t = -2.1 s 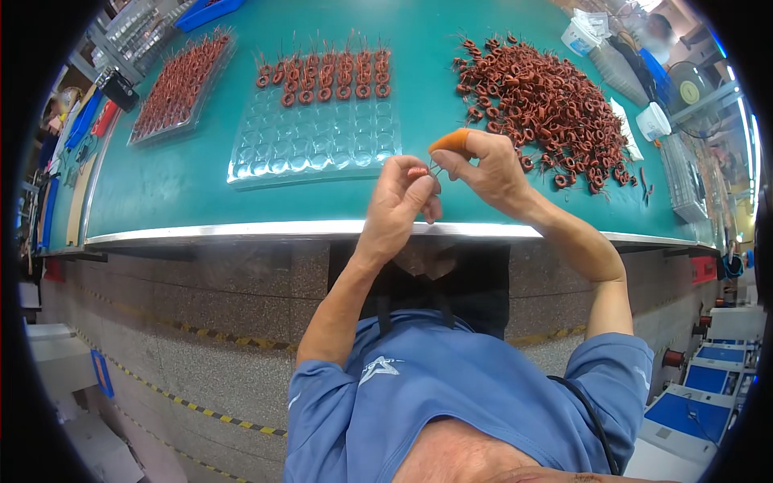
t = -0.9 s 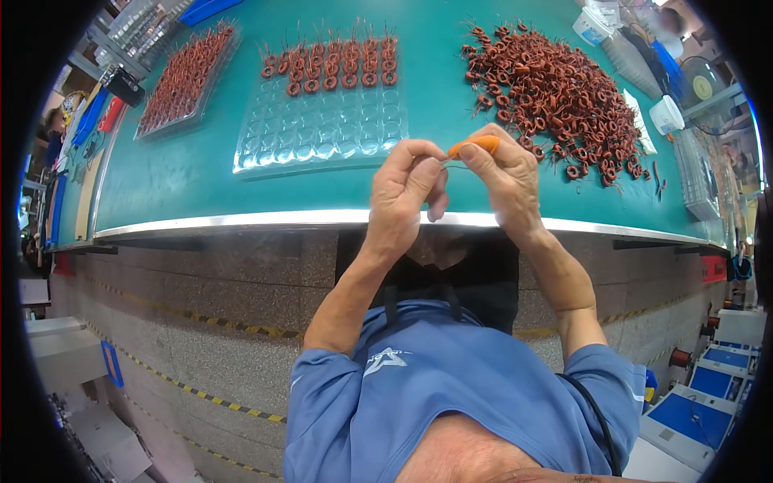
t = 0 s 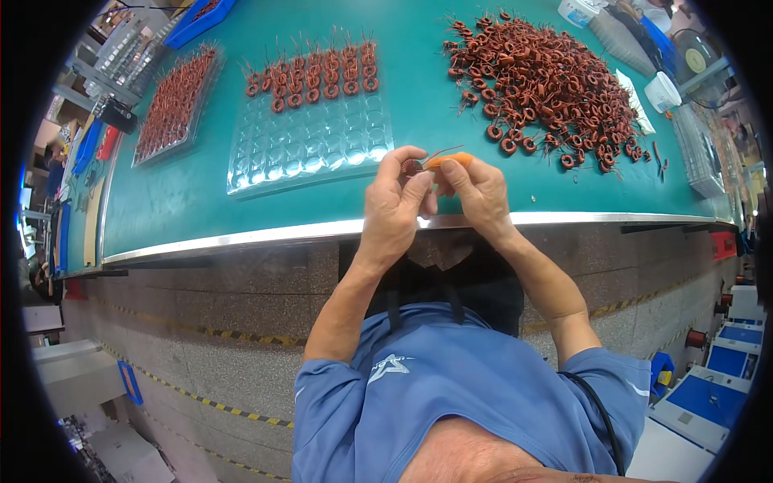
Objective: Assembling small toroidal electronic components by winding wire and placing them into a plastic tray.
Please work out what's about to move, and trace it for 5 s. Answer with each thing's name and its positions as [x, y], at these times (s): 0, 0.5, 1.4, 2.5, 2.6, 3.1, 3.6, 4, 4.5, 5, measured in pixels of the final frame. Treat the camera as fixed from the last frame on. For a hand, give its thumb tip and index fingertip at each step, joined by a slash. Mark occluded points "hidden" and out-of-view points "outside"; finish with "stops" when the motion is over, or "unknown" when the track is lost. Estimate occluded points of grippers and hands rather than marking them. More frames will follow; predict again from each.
copper-wound toroidal coil: [414, 168] [419, 178] [448, 199] [442, 187] [446, 187] [442, 192] [432, 193] [431, 188] [421, 173] [253, 88]
left hand: [429, 174]/[425, 157] [421, 174]/[432, 175] [456, 203]/[456, 192] [452, 186]/[445, 171] [456, 190]/[451, 170] [456, 203]/[444, 186] [440, 188]/[439, 172] [436, 184]/[442, 182] [415, 185]/[406, 163] [377, 178]/[372, 167]
right hand: [444, 164]/[433, 166] [460, 156]/[452, 152] [472, 180]/[473, 171] [463, 180]/[454, 187] [466, 177]/[459, 186] [464, 189]/[466, 193] [458, 180]/[454, 176] [454, 175]/[454, 164] [443, 152]/[441, 147] [259, 71]/[263, 67]

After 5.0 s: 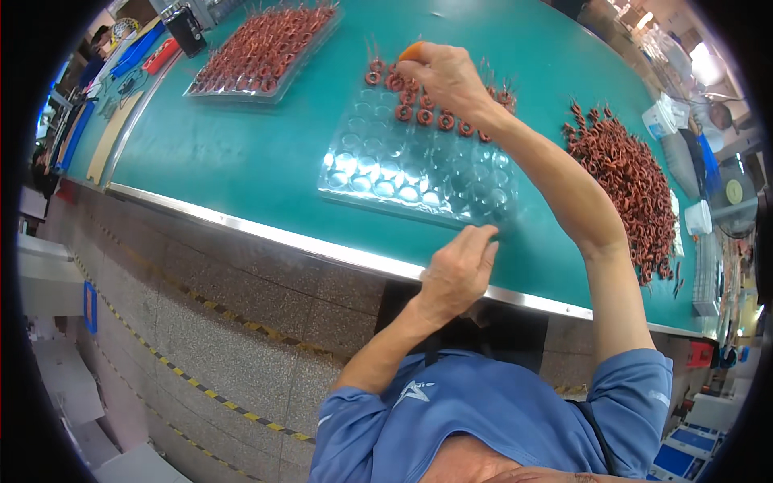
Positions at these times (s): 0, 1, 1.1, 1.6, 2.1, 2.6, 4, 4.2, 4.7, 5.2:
copper-wound toroidal coil: hidden hidden hidden [594, 141] [528, 204] [536, 228] [517, 234] [514, 232] [520, 237] [519, 245]
left hand: [492, 244]/[492, 231] [478, 239]/[477, 229] [477, 237]/[478, 228] [480, 235]/[480, 227] [532, 208]/[535, 199] [548, 236]/[548, 214] [530, 236]/[530, 229] [528, 237]/[530, 228] [531, 249]/[535, 230] [531, 253]/[529, 238]
right hand: [401, 67]/[402, 63] [571, 150]/[572, 128] [573, 142]/[569, 131] [603, 137]/[599, 131] [563, 199]/[560, 175] [553, 215]/[541, 209] [545, 237]/[546, 232] [541, 234]/[539, 229] [539, 248]/[525, 241] [563, 244]/[550, 235]

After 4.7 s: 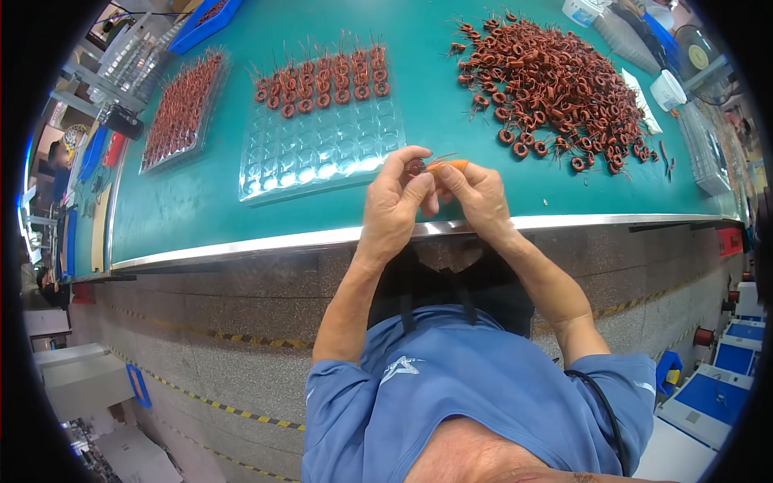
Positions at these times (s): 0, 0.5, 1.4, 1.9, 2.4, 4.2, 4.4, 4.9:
copper-wound toroidal coil: [414, 168] [409, 175] [430, 196] [437, 199] [443, 190] [310, 117] [278, 106] [269, 117]
left hand: [425, 174]/[426, 155] [420, 177]/[423, 164] [441, 195]/[442, 191] [445, 195]/[450, 194] [451, 191]/[445, 172] [361, 180]/[348, 165] [361, 178]/[352, 167] [360, 178]/[356, 168]
right hand: [440, 170]/[431, 169] [457, 155]/[448, 152] [455, 186]/[462, 180] [469, 185]/[467, 176] [466, 181]/[459, 186] [323, 90]/[326, 84] [278, 85]/[284, 79] [280, 78]/[284, 61]

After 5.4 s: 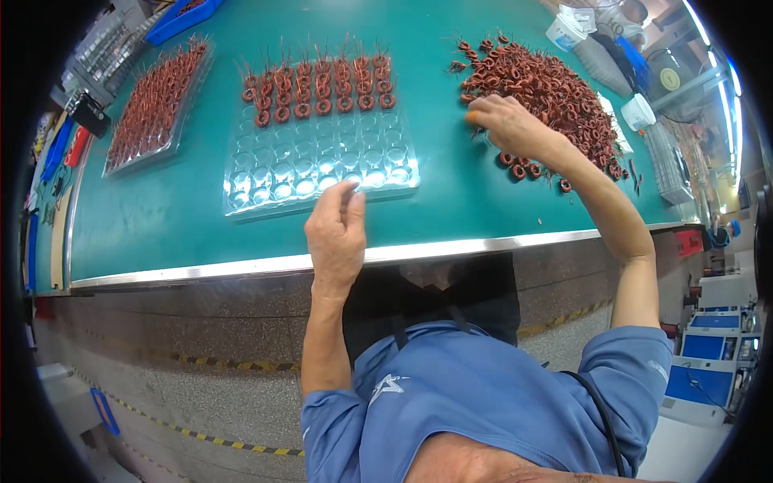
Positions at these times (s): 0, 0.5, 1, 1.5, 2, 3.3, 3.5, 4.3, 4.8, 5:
copper-wound toroidal coil: hidden [481, 128] [434, 199] [462, 206] [445, 202] [421, 208] [414, 213] [428, 213] [440, 214] [436, 223]
left hand: [361, 194]/[354, 184] [393, 191]/[377, 169] [441, 198]/[437, 181] [450, 203]/[470, 190] [440, 188]/[455, 188] [435, 214]/[432, 192] [429, 218]/[430, 204] [443, 212]/[447, 205] [454, 221]/[447, 198] [449, 236]/[447, 211]
right hand: [491, 128]/[473, 118] [478, 138]/[481, 130] [451, 173]/[443, 154] [459, 180]/[459, 176] [464, 195]/[468, 186] [461, 184]/[447, 201] [456, 191]/[444, 177] [464, 198]/[461, 184] [467, 194]/[456, 208] [460, 208]/[455, 220]

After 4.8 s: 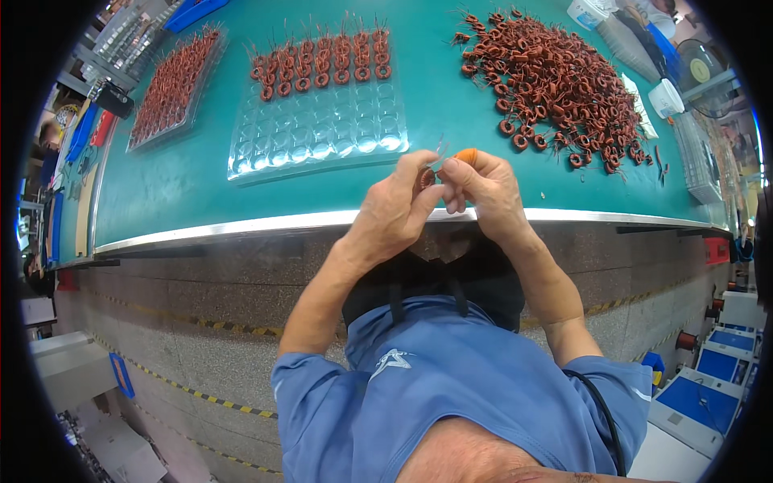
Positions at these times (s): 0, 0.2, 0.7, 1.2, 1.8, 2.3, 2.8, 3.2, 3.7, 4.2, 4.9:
copper-wound toroidal coil: [426, 179] [424, 188] [422, 183] [412, 175] [327, 165] [255, 82] stops
copper-wound toroidal coil: [460, 39] [460, 39] [460, 39] [460, 39] [460, 39] [460, 39] [460, 39] [454, 36] [450, 47] [420, 120] [453, 141]
left hand: [438, 184]/[432, 162] [433, 200]/[432, 175] [424, 179]/[427, 157] [415, 168]/[428, 169] [331, 162]/[319, 146] [333, 163]/[324, 148] [324, 165]/[320, 153] [327, 162]/[327, 155] [338, 157]/[337, 146] [416, 126]/[419, 112] [443, 136]/[449, 133]
right hand: [452, 157]/[444, 173] [445, 172]/[443, 185] [442, 165]/[442, 168] [449, 152]/[450, 143] [330, 148]/[329, 136] [250, 67]/[254, 61] [387, 0]/outside [460, 47]/[448, 35] [452, 36]/[455, 36] [436, 106]/[439, 94] [457, 116]/[452, 106]

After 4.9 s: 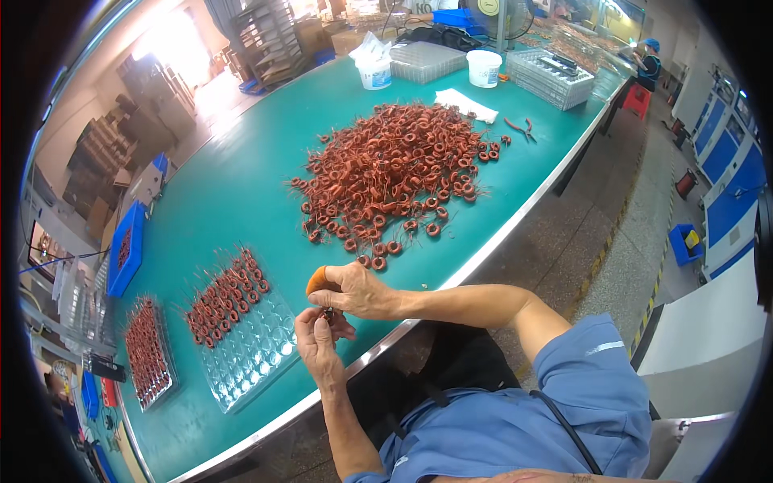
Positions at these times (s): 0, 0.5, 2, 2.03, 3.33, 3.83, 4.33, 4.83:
copper-wound toroidal coil: [326, 315] [337, 311] [304, 340] [306, 341] [343, 342] [353, 358] [334, 331] [343, 341]
left hand: [317, 319]/[324, 308] [329, 311]/[339, 297] [309, 334]/[311, 326] [312, 335]/[311, 326] [335, 334]/[356, 332] [352, 357]/[356, 346] [344, 328]/[329, 315] [360, 346]/[338, 331]
right hand: [312, 300]/[310, 289] [333, 303]/[330, 287] [307, 319]/[312, 317] [308, 318]/[313, 317] [351, 305]/[348, 303] [361, 342]/[359, 332] [346, 319]/[351, 322] [350, 329]/[357, 328]

